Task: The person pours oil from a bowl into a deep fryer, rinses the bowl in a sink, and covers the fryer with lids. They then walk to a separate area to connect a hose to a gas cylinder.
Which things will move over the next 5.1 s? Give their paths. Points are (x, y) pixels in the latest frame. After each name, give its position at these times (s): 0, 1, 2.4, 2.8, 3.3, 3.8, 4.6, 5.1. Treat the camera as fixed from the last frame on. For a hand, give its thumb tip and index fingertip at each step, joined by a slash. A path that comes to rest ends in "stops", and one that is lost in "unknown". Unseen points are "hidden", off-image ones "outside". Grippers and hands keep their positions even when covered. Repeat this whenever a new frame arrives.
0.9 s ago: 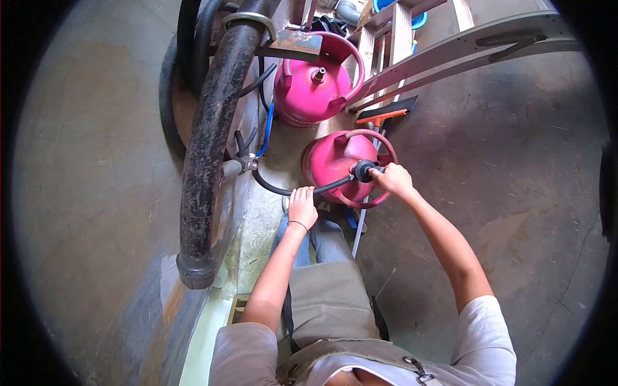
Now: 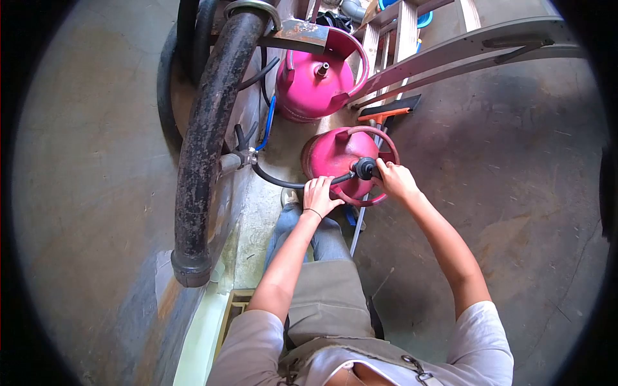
left hand: (341, 202)/(332, 177) (344, 203)/(334, 179) (348, 204)/(338, 173) (348, 203)/(337, 174) (286, 236)/(279, 215) (282, 249)/(271, 233) (255, 271)/(248, 262) (254, 268)/(246, 260)
right hand: (376, 180)/(381, 164) (376, 164)/(386, 171) (373, 177)/(385, 174) (383, 165)/(378, 170) (371, 171)/(384, 168) (377, 165)/(378, 183) (317, 112)/(271, 111) (314, 120)/(268, 115)

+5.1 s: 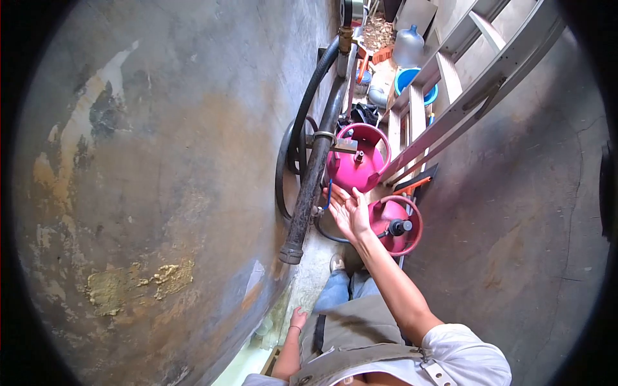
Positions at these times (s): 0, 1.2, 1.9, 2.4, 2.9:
blue valve lever: (328, 196) (320, 213) (320, 206) hidden hidden
left hand: (307, 311)/(300, 305) (307, 312)/(308, 309) (303, 307)/(305, 302) (316, 358)/(316, 355) (318, 372)/(322, 369)
right hand: (354, 187)/(330, 186) (338, 212)/(325, 207) (337, 217)/(325, 208) (335, 210)/(325, 199) (339, 247)/(339, 253)

